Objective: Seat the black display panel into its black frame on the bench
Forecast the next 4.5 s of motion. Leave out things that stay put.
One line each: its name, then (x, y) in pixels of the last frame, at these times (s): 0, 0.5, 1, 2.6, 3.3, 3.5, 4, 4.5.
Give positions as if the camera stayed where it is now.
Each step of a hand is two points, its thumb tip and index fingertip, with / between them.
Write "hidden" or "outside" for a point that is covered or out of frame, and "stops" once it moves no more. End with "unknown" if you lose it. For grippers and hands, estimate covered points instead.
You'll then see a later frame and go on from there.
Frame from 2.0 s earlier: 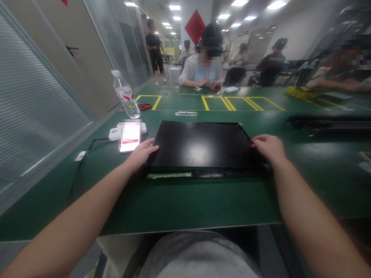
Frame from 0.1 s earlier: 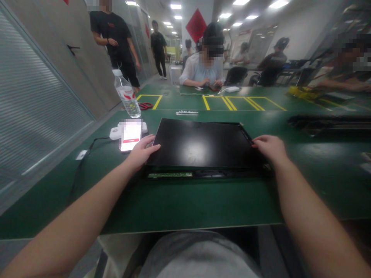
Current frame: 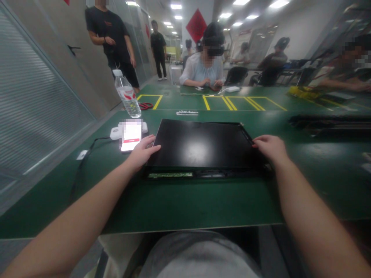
left hand: (161, 146)/(161, 139) (162, 150)/(163, 144) (163, 151)/(162, 147) (163, 152)/(160, 142) (155, 149)/(157, 147) (155, 149)/(160, 145) (158, 143)/(157, 136) (165, 148)/(162, 137)

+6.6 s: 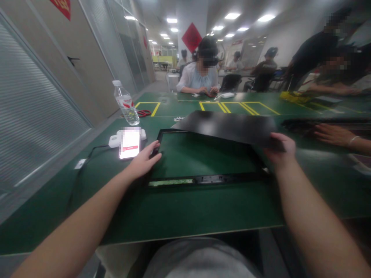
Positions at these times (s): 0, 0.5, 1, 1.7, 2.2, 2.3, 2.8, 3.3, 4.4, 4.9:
black display panel: hidden (269, 131) (269, 131) (269, 133) (268, 132) (267, 130) (229, 125) (207, 135) (205, 139) (205, 140)
left hand: (161, 153)/(160, 142) (166, 161)/(165, 146) (167, 162)/(164, 146) (167, 162)/(165, 149) (167, 162)/(166, 149) (167, 161)/(166, 148) (154, 142)/(156, 137) (155, 147)/(159, 137) (164, 159)/(161, 145) (165, 159)/(163, 145)

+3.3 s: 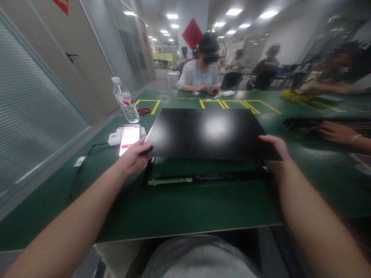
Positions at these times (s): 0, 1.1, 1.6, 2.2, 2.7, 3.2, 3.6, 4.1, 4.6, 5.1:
left hand: (155, 145)/(158, 135) (163, 157)/(160, 143) stops
right hand: (259, 139)/(257, 134) (249, 142)/(249, 139) stops

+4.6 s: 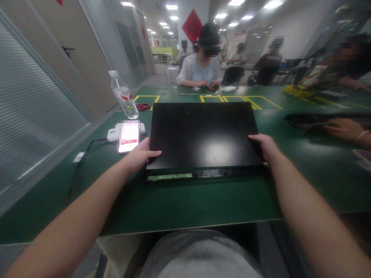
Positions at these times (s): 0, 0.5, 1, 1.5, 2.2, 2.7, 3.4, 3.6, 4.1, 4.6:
black display panel: (204, 135) (204, 135) (204, 135) (204, 136) (203, 138) (198, 139) (199, 141) stops
right hand: (247, 137)/(247, 137) (247, 138)/(247, 137) (247, 138)/(248, 137) (246, 138)/(246, 137) (249, 137)/(246, 134) (249, 137)/(249, 129) (253, 135)/(252, 133) (253, 134)/(252, 134) (252, 136)/(252, 136) (251, 137)/(251, 137)

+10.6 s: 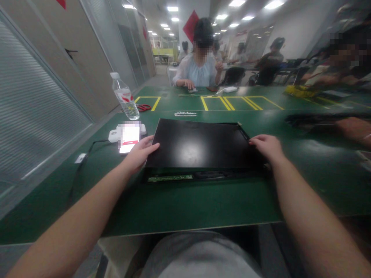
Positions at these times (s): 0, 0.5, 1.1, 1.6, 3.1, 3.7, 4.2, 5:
left hand: (161, 146)/(160, 137) (162, 153)/(159, 146) (162, 153)/(160, 148) (161, 153)/(159, 147) (163, 174)/(174, 161) (164, 173)/(173, 159) (164, 172)/(173, 160) (154, 151)/(157, 143)

